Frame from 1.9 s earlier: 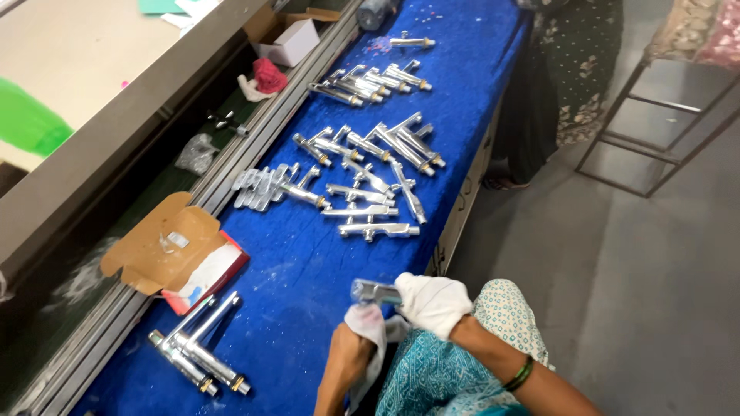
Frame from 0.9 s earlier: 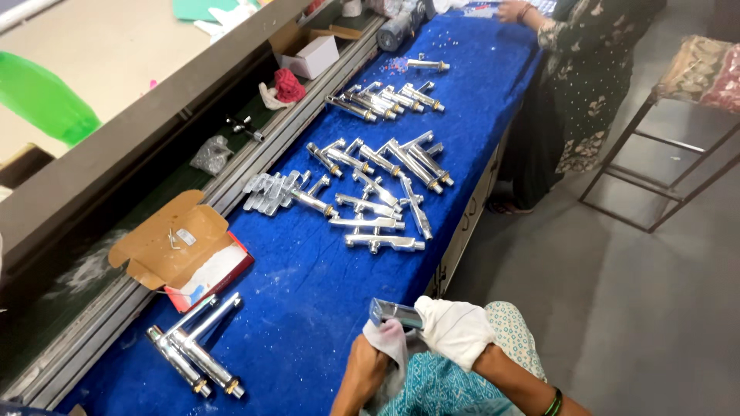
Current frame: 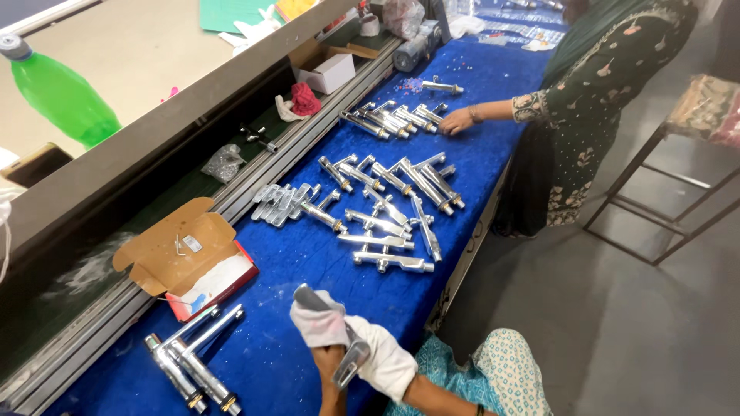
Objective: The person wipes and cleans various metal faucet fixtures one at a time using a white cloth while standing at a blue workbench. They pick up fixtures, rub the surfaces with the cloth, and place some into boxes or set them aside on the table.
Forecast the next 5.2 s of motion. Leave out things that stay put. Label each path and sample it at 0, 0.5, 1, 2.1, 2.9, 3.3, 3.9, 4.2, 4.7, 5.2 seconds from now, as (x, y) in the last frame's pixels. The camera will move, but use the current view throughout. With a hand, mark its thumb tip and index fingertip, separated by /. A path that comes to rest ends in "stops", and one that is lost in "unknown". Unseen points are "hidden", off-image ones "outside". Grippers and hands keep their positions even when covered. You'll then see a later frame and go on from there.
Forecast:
white cleaning cloth: (319, 321) (299, 338) (346, 385) (367, 367) (369, 322) (393, 362) (389, 331) (385, 336) (391, 337) (364, 355)
tall chrome faucet: (345, 347) (343, 331) (359, 328) (395, 317) (359, 328) (379, 337) (366, 326) (362, 327) (368, 301) (353, 333)
left hand: (337, 314)/(338, 306) (299, 316)/(311, 322) (349, 349)/(360, 358) (379, 370)/(380, 365) (377, 312)/(376, 305) (386, 318)/(386, 304) (382, 324)/(377, 307) (374, 317)/(366, 300) (396, 336)/(386, 312) (367, 322)/(357, 306)
right hand: (345, 337)/(333, 320) (358, 336)/(345, 322) (364, 332)/(365, 327) (408, 331)/(420, 328) (393, 359)/(395, 346) (398, 405)/(397, 404) (396, 390)/(391, 389) (405, 368)/(387, 384) (411, 372)/(411, 381) (399, 404)/outside

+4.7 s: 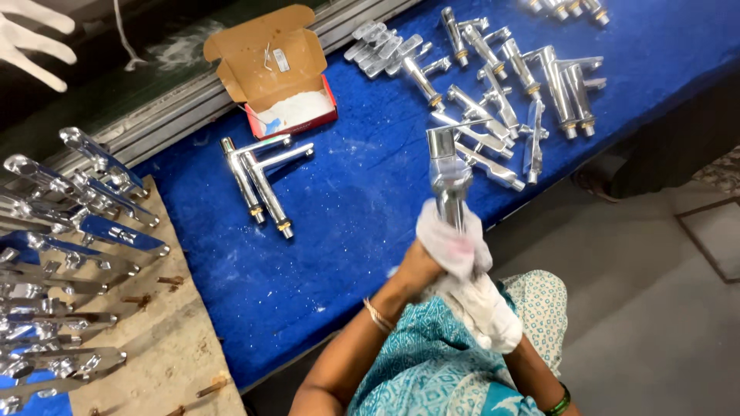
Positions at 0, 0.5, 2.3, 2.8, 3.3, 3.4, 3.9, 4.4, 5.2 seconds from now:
white cleaning cloth: (453, 243) (417, 246) (381, 202) (378, 211) (377, 203) (383, 202) (328, 225) (229, 192) (310, 190)
tall chrome faucet: (450, 199) (422, 223) (565, 107) (581, 92) (593, 80) stops
tall chrome faucet: (267, 192) (267, 192) (267, 192) (267, 192) (267, 192) (267, 192) (267, 192) (252, 195) (327, 214)
left hand: (460, 244)/(458, 217) (434, 218)/(429, 197) (387, 190)/(383, 198) (388, 201)/(383, 208) (383, 199)/(381, 209) (385, 199)/(383, 208) (314, 201)/(313, 190) (260, 186)/(235, 181) (309, 185)/(308, 171)
right hand: (453, 280)/(446, 286) (434, 302)/(443, 326) (543, 105)/(558, 109) (538, 80)/(555, 75) (484, 119)/(493, 103) (461, 146)/(466, 127) (405, 244)/(403, 208) (404, 240)/(403, 205) (402, 236)/(401, 200)

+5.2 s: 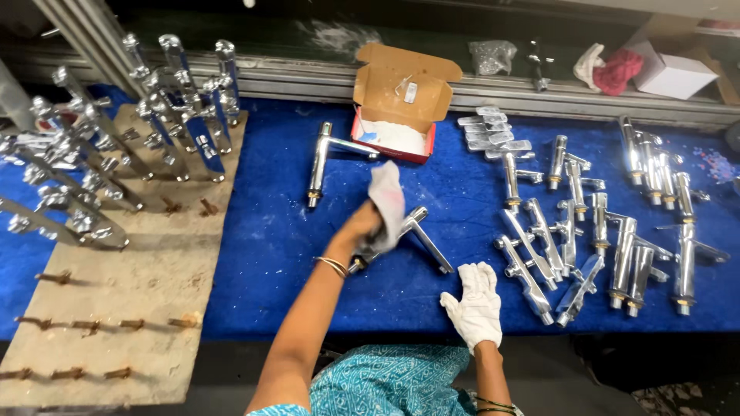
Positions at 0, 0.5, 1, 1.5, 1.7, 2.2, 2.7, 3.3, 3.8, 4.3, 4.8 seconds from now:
white cleaning cloth: (386, 206) (363, 126) (391, 138) (367, 183) (367, 215) (385, 241) (449, 278) (456, 269) (460, 271) (469, 268) (449, 309)
tall chrome faucet: (393, 236) (393, 236) (393, 236) (393, 236) (403, 256) (441, 274) (483, 267) (469, 251) (472, 252) (479, 252) (479, 287)
left hand: (389, 201)/(394, 188) (386, 127)/(379, 117) (414, 142)/(411, 143) (368, 155)/(389, 154) (371, 200)/(393, 197) (408, 226)/(425, 225) (471, 264)/(482, 263) (476, 253)/(480, 244) (472, 258)/(476, 241) (486, 258)/(484, 236) (477, 301)/(487, 282)
right hand: (444, 298)/(464, 267) (442, 296)/(463, 265) (443, 294)/(466, 264) (441, 277)/(452, 258) (439, 273)/(443, 262) (466, 300)/(468, 304) (517, 293)/(507, 296) (467, 302)/(480, 299) (484, 302)/(498, 292) (481, 305)/(502, 295) (534, 290)/(538, 285)

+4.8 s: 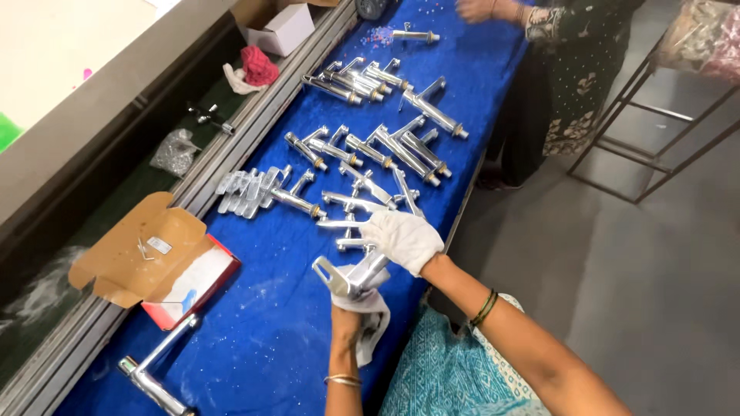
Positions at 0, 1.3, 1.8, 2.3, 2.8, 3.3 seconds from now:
white cleaning cloth: (365, 312) (352, 335) (358, 340) (355, 328) (301, 277) (347, 333)
tall chrome faucet: (354, 278) (324, 278) (325, 277) (319, 274) (297, 277) (304, 277)
left hand: (370, 283)/(360, 264) (341, 278)/(329, 263) (346, 278)/(336, 267) (350, 278)/(341, 271) (330, 267)/(319, 267) (343, 275)/(334, 274)
right hand: (370, 239)/(368, 232) (324, 301)/(324, 252) (326, 294)/(330, 245) (337, 290)/(340, 249) (320, 302)/(334, 277) (326, 297)/(339, 271)

